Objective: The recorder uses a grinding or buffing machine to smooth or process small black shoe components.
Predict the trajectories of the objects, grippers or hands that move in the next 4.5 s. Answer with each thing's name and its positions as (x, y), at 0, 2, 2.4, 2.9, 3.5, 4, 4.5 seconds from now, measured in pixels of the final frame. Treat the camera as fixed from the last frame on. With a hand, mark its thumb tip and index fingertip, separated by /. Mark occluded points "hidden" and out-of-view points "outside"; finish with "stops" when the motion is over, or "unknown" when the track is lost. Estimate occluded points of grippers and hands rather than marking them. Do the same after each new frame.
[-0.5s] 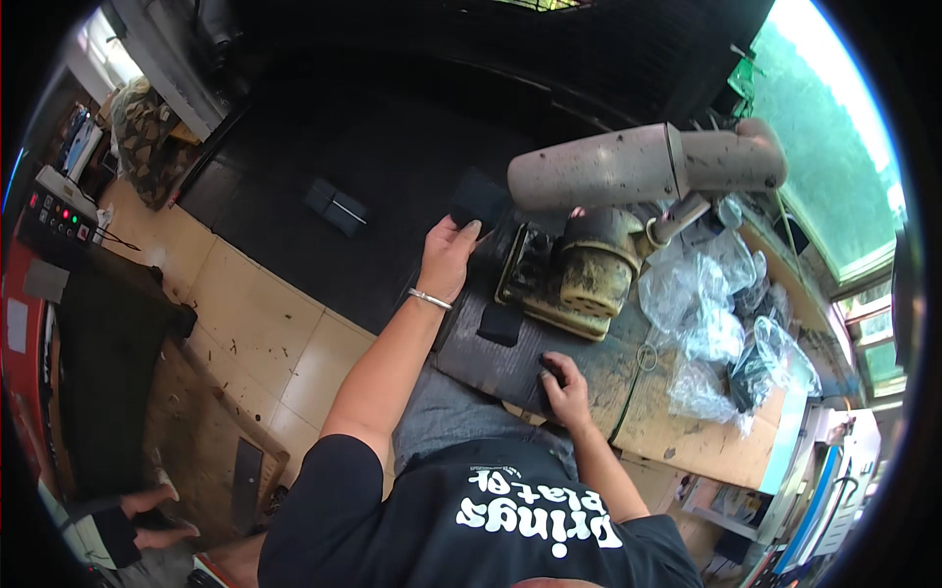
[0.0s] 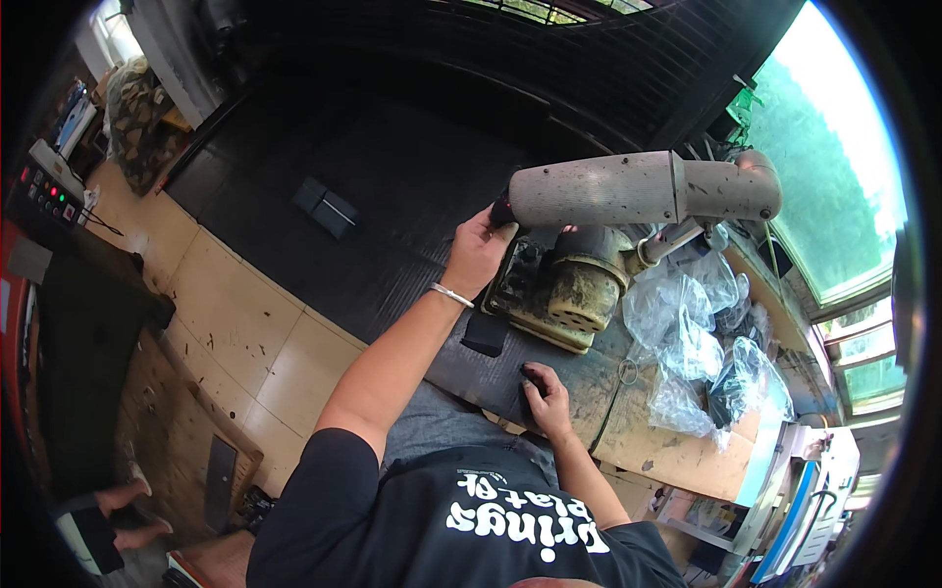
stack of black rectangular pieces: (502, 212) (482, 192) (503, 226) (478, 199) (495, 236) (470, 198) (524, 339)
left hand: (517, 224)/(523, 211) (488, 219)/(494, 205) (508, 249)/(515, 236) (482, 229)/(486, 213) (494, 259)/(503, 245) (473, 231)/(479, 215) (511, 359)/(520, 338)
right hand: (528, 384)/(528, 370) (529, 385)/(528, 368) (530, 384)/(528, 369) (530, 385)/(529, 369) (530, 384)/(528, 369) (530, 384)/(529, 369) (523, 368)/(550, 327)

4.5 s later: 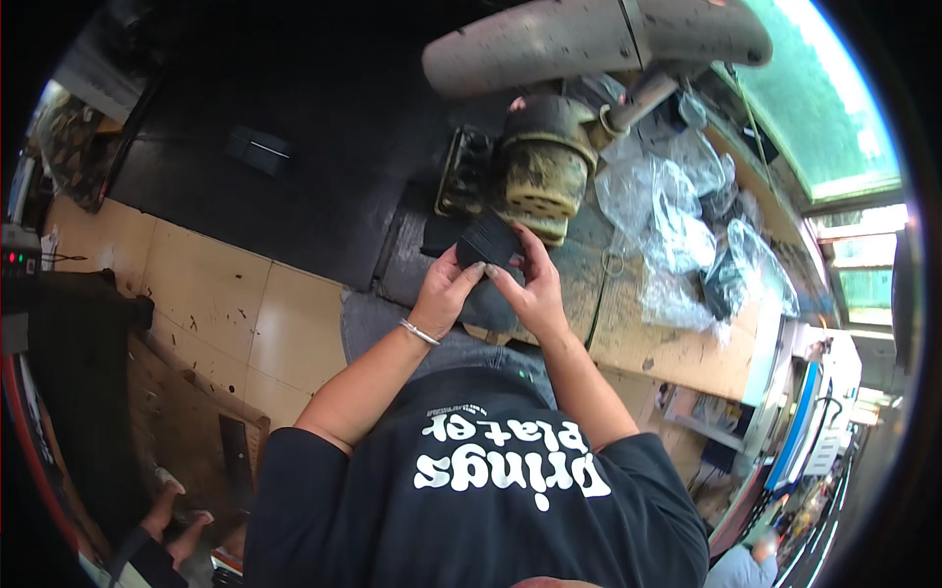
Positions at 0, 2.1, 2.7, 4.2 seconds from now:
stack of black rectangular pieces: (490, 241) (542, 284) (546, 276) (543, 293)
left hand: (479, 266)/(486, 241) (527, 306)/(547, 254) (534, 310)/(523, 242) (528, 323)/(547, 252)
right hand: (494, 274)/(517, 225) (540, 306)/(566, 261) (565, 274)/(569, 247) (591, 271)/(594, 267)

